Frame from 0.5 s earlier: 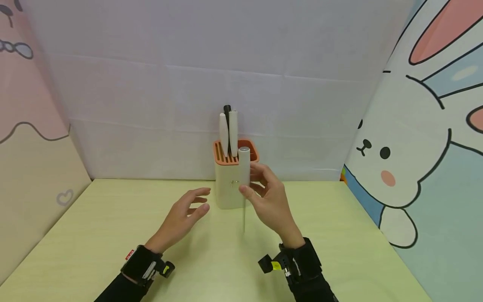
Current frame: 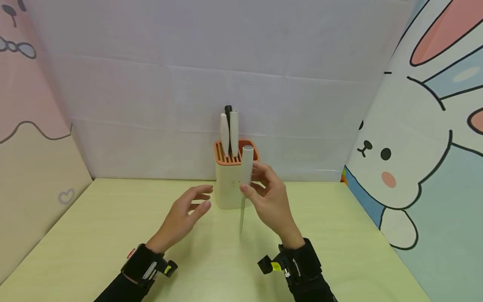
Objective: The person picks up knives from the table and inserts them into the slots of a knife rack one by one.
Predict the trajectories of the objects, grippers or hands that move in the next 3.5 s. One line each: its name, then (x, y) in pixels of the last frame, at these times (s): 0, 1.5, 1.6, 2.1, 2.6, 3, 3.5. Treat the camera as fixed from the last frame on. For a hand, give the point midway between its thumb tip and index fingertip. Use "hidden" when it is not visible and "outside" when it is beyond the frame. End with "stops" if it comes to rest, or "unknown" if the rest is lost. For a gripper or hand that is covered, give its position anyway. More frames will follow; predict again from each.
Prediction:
white-handled knife: (246, 177) (246, 173) (246, 173) (248, 174) (245, 168) (236, 147) (230, 116)
left hand: (211, 195) (250, 154) (251, 154) (253, 155) (249, 145) (241, 122) (237, 90)
right hand: (243, 175) (245, 173) (245, 173) (247, 172) (246, 171) (256, 177) (273, 186)

